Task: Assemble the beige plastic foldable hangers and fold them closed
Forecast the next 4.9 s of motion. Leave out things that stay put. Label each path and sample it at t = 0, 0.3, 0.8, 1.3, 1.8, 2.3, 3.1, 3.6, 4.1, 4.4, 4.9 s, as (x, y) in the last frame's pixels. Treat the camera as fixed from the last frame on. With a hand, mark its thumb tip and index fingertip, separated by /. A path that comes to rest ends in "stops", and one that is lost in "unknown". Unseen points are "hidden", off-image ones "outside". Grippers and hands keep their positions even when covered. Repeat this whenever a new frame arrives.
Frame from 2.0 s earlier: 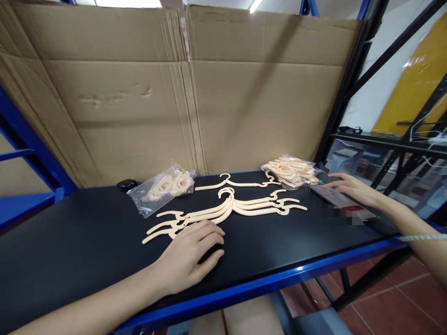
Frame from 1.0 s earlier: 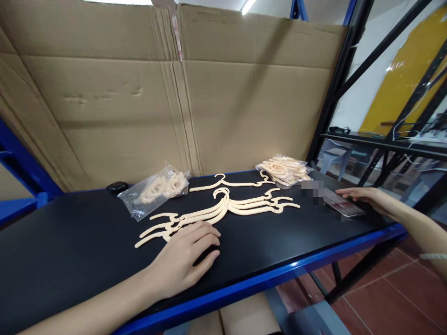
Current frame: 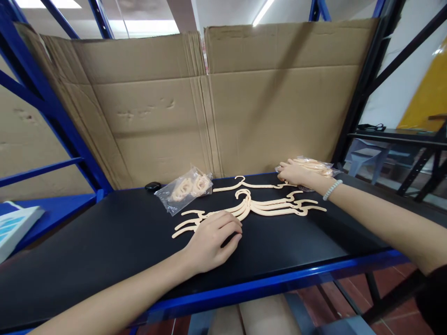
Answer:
beige plastic foldable hanger: (242, 184) (242, 184) (241, 184) (240, 185) (242, 162) (251, 183) (247, 191) (248, 189) (244, 178) (245, 176) (250, 216)
small beige hanger end piece: hidden hidden (221, 194) (187, 192) (172, 183) (184, 190) (183, 197) (184, 194) (174, 199) (180, 206) hidden
left hand: (238, 235)/(244, 237) (237, 234)/(244, 236) (235, 214)/(234, 210) (211, 192)/(209, 199) (196, 186)/(191, 188) (203, 196)/(199, 200) (202, 206)/(197, 207) (203, 205)/(197, 205) (198, 201)/(193, 200) (227, 233)/(231, 240) (233, 241)/(237, 216)
right hand: (284, 178)/(284, 181) (278, 176)/(279, 179) (235, 191)/(237, 189) (253, 185)/(249, 183) (256, 174)/(258, 172) (264, 187)/(261, 187) (264, 192)/(257, 191) (265, 189)/(259, 190) (263, 192)/(255, 189) (267, 190)/(260, 190) (272, 222)/(263, 205)

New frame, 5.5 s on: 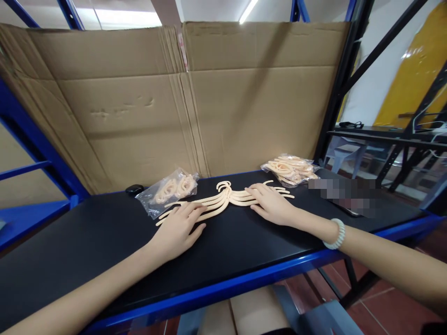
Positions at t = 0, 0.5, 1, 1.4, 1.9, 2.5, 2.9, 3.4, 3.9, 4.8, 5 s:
beige plastic foldable hanger: (229, 200) (230, 209) (227, 207) (225, 202) (227, 205) (224, 205) (223, 206) (224, 230) (220, 224) (220, 227) (224, 232)
left hand: (204, 223)/(207, 210) (195, 238)/(194, 219) (188, 242)/(192, 243) (176, 241)/(195, 226) (183, 241)/(193, 218) (186, 236)/(186, 222) (178, 228)/(169, 212) (209, 215)/(206, 206) (214, 222)/(209, 212) (215, 223)/(215, 211) (218, 227)/(215, 213)
right hand: (253, 205)/(245, 192) (265, 208)/(259, 208) (264, 215)/(264, 219) (268, 211)/(261, 208) (273, 211)/(266, 209) (270, 213)/(271, 202) (272, 203)/(273, 187) (238, 217)/(234, 206) (232, 225)/(225, 205) (232, 228)/(226, 209) (233, 230)/(225, 215)

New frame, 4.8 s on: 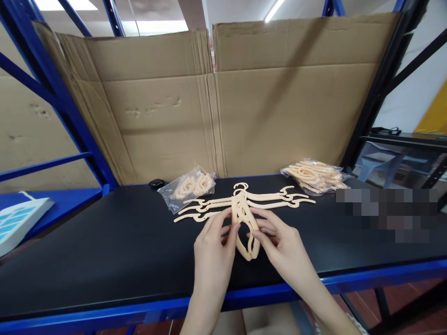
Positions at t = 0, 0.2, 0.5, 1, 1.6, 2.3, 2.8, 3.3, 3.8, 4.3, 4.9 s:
beige plastic foldable hanger: (245, 229) (246, 235) (245, 240) (245, 240) (245, 240) (245, 240) (245, 240) (245, 240) (245, 240) (242, 233) (240, 231)
beige plastic foldable hanger: (248, 203) (248, 203) (248, 203) (247, 204) (245, 190) (244, 207) (238, 198) (240, 200) (242, 201) (268, 228) (265, 230)
left hand: (237, 224)/(236, 212) (238, 228)/(235, 214) (223, 232)/(225, 222) (210, 213)/(214, 215) (210, 205)/(217, 204) (214, 200)/(212, 190) (230, 189)/(228, 180) (236, 196)/(237, 186) (239, 198)/(239, 189) (249, 258)/(254, 238) (218, 210)/(222, 206)
right hand: (255, 231)/(248, 211) (254, 233)/(245, 216) (276, 221)/(267, 216) (280, 203)/(279, 209) (286, 191)/(283, 193) (280, 190)/(277, 181) (246, 198)/(239, 192) (248, 199)/(243, 189) (248, 202)/(241, 197) (270, 222)/(256, 203) (282, 199)/(276, 196)

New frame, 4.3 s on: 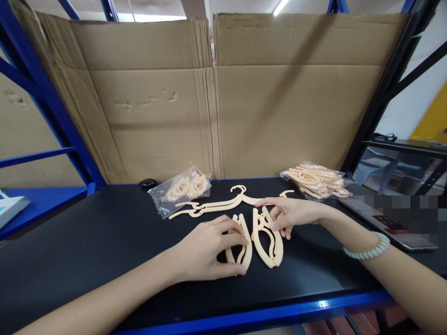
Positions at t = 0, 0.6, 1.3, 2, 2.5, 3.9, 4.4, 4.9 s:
beige plastic foldable hanger: (242, 198) (243, 198) (244, 194) (237, 188) (237, 187) (235, 209) (237, 206) (263, 201)
left hand: (245, 274)/(252, 250) (213, 215)/(217, 211) (205, 203)/(213, 203) (205, 195)/(205, 196) (207, 198)/(217, 194) (228, 204)/(227, 193) (228, 201)/(226, 194) (231, 210)/(230, 192)
right hand: (270, 231)/(254, 208) (282, 205)/(276, 201) (279, 199)/(278, 200) (277, 192)/(274, 197) (281, 183)/(275, 183) (246, 214)/(244, 197) (250, 208)/(244, 195) (270, 195)/(264, 182)

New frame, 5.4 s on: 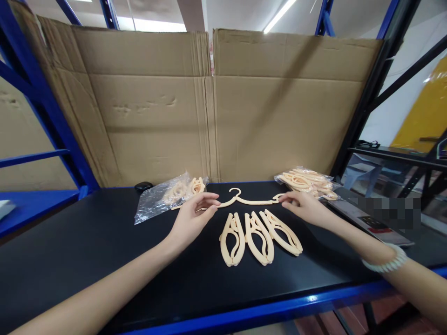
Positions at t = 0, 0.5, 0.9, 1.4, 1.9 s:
beige plastic foldable hanger: (237, 199) (242, 187) (247, 174) (233, 190) (233, 184)
left hand: (219, 207)/(219, 199) (221, 217)/(221, 211) (211, 203)/(210, 198) (223, 211)/(215, 199) (214, 201)/(201, 192)
right hand: (281, 205)/(278, 204) (274, 193)/(274, 195) (282, 184)/(283, 186) (277, 193)/(273, 193) (274, 192)/(272, 187)

